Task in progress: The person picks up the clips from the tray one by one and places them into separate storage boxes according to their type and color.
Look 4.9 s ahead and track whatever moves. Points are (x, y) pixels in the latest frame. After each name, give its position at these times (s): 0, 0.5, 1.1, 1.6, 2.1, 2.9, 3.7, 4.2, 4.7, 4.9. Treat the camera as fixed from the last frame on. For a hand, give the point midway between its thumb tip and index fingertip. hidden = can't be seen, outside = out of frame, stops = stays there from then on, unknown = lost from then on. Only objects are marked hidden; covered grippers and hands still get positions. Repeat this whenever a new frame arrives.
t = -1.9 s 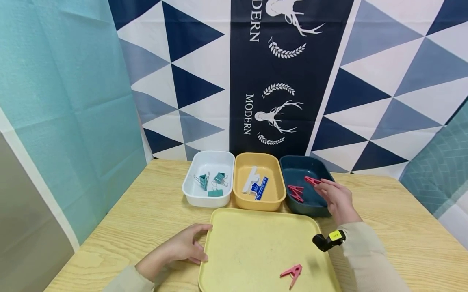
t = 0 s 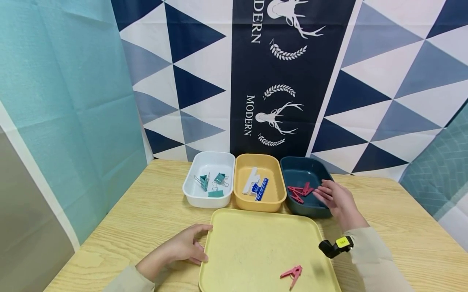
red plastic clothespin: (294, 274) (294, 274) (294, 274) (294, 274) (294, 274) (294, 274) (293, 273) (289, 268) (290, 259) (290, 256)
right hand: (330, 179) (327, 181) (320, 191) (315, 201) (311, 213) (306, 234) (303, 259) (297, 271) (298, 262) (299, 258)

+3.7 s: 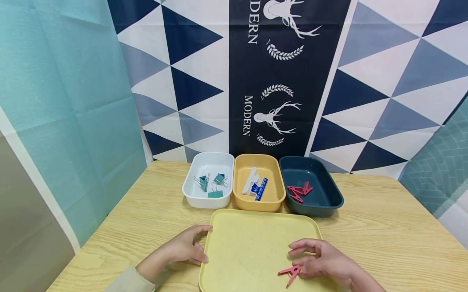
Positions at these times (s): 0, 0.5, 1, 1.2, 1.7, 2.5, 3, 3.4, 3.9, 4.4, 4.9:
red plastic clothespin: (292, 272) (288, 267) (289, 258) (290, 255) (296, 241) (308, 217) (315, 204) (316, 193) (320, 187) (321, 184) (319, 180)
right hand: (302, 258) (297, 270) (297, 261) (299, 257) (303, 243) (319, 221) (326, 207) (327, 196) (331, 187) (330, 184) (327, 181)

